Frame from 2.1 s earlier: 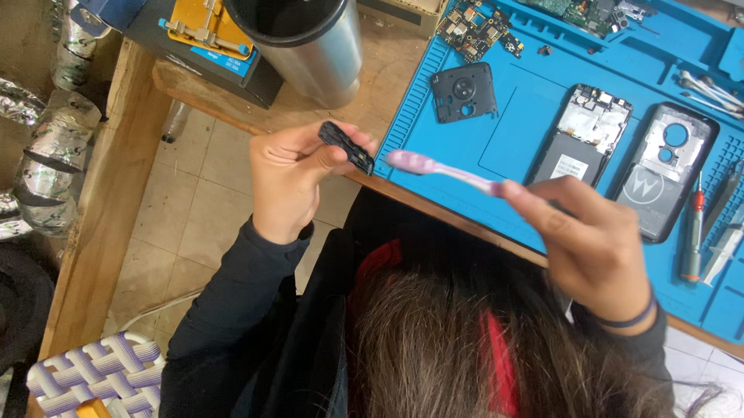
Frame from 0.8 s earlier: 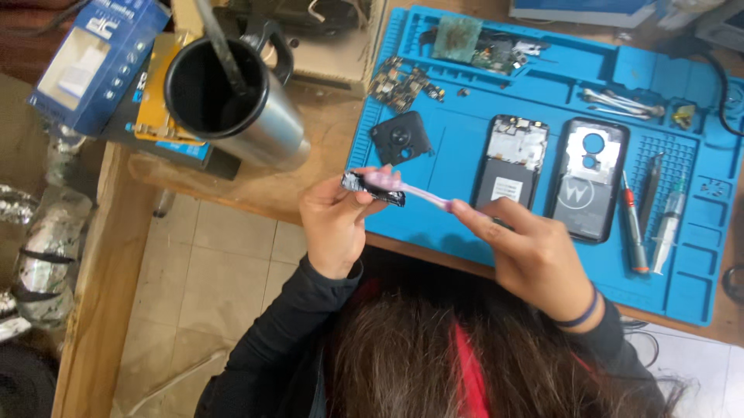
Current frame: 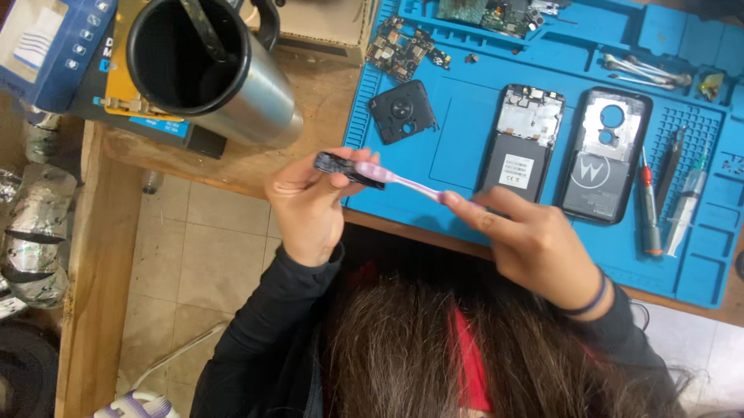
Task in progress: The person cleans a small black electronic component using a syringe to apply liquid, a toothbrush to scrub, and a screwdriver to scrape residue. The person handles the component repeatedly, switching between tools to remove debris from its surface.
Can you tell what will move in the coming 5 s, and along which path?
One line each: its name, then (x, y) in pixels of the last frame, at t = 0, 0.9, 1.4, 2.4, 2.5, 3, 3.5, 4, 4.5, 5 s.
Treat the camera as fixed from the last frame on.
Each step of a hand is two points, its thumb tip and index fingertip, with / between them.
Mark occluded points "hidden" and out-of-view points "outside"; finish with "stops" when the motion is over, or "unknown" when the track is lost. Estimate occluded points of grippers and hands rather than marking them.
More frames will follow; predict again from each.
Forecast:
pink and white toothbrush: (418, 188) (420, 186) (409, 186) (409, 189) (412, 190) (405, 188) (409, 189) (412, 184) (397, 185) (386, 187)
small black electronic component: (349, 171) (349, 165) (350, 168) (369, 179) (344, 167) (352, 175) (362, 174) (353, 170) (370, 185) (319, 170)
left hand: (350, 167)/(350, 152) (351, 164)/(353, 149) (343, 171)/(354, 148) (361, 174)/(372, 155) (333, 164)/(344, 143) (342, 176)/(355, 153) (355, 174)/(365, 155) (353, 176)/(351, 153) (363, 184)/(373, 166) (316, 172)/(320, 155)
right hand: (508, 219)/(447, 200) (497, 216)/(449, 200) (467, 221)/(438, 202) (457, 225)/(434, 204) (463, 229)/(437, 206) (472, 220)/(438, 200) (488, 220)/(441, 202) (478, 219)/(443, 195) (471, 220)/(425, 200) (461, 218)/(417, 200)

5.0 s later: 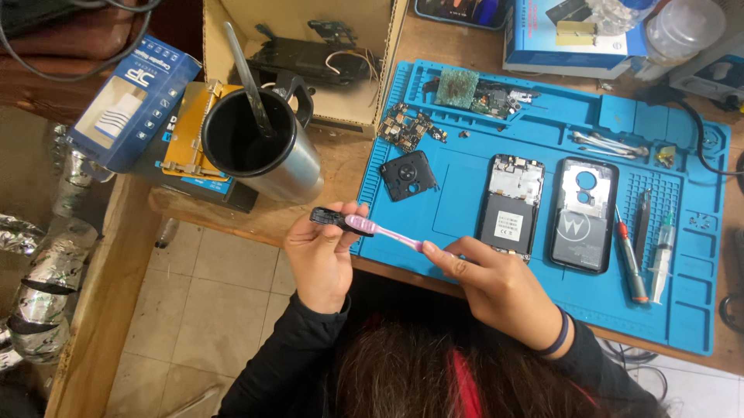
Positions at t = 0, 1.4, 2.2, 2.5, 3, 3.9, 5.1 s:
pink and white toothbrush: (398, 237) (363, 238) (400, 222) (389, 235) (414, 225) (400, 241) (403, 234)
small black electronic component: (341, 222) (314, 232) (317, 230) (319, 229) (310, 242) (312, 241) (323, 245)
left hand: (338, 223)/(341, 209) (306, 230)/(311, 213) (315, 230)/(317, 213) (316, 229)/(318, 212) (329, 250)/(308, 226) (327, 253)/(307, 230) (328, 235)/(317, 233)
right hand: (462, 264)/(424, 247) (419, 255)/(380, 245) (456, 243)/(425, 223) (449, 249)/(412, 239) (456, 253)/(439, 232) (440, 266)/(424, 247) (445, 257)/(431, 241)

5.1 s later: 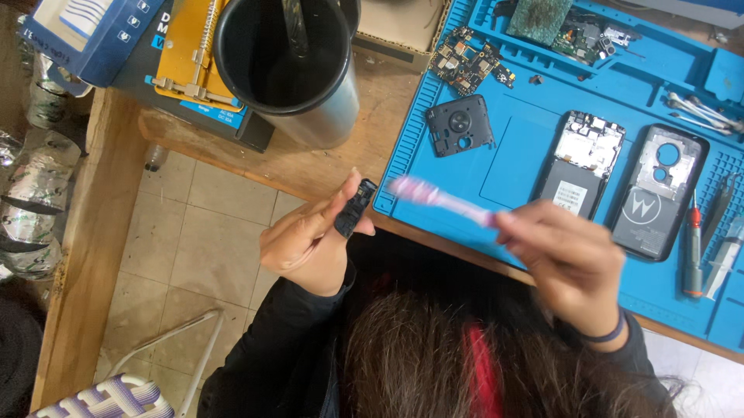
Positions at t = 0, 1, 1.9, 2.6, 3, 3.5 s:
pink and white toothbrush: (463, 208) (442, 205) (489, 154) (451, 170) (477, 160) (441, 174)
small black electronic component: (356, 207) (352, 207) (358, 199) (423, 197) (439, 209) (390, 189)
left hand: (361, 195)/(351, 192) (367, 205)/(343, 191) (379, 209)/(355, 203) (429, 250)/(460, 238) (426, 225)/(417, 192) (381, 192)/(376, 167)
right hand: (511, 242)/(501, 222) (489, 225)/(470, 216) (506, 217)/(505, 165) (428, 247)/(435, 233) (437, 240)/(444, 212) (471, 224)/(472, 173)

